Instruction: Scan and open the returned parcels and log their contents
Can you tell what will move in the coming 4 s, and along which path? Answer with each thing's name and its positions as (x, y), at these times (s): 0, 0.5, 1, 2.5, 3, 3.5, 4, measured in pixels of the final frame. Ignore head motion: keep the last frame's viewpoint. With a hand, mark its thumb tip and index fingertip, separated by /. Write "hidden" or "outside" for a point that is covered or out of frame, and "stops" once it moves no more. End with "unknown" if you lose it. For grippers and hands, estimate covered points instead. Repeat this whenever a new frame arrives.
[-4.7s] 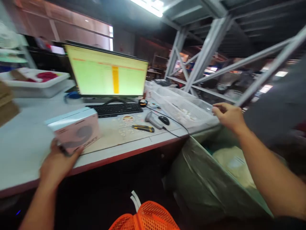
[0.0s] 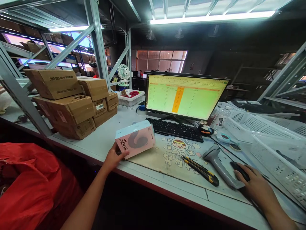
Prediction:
pink and light blue product box: (136, 139) (123, 131) (126, 134) (166, 156) (142, 141) stops
grey barcode scanner: (221, 166) (221, 166) (221, 166) (213, 165) (216, 161) (223, 169) (223, 169)
black computer mouse: hidden hidden hidden hidden (246, 175) (241, 169) (239, 169)
left hand: (128, 150)/(124, 142) (119, 145)/(116, 139) (122, 146)/(117, 138) (149, 162)/(161, 161) (135, 152)/(127, 142) stops

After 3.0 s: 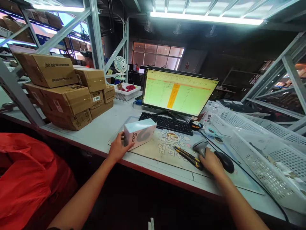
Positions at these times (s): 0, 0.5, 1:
grey barcode scanner: (203, 151) (208, 157) (208, 157)
right hand: (200, 153)/(204, 150) (217, 155)/(220, 150) (217, 156)/(218, 152)

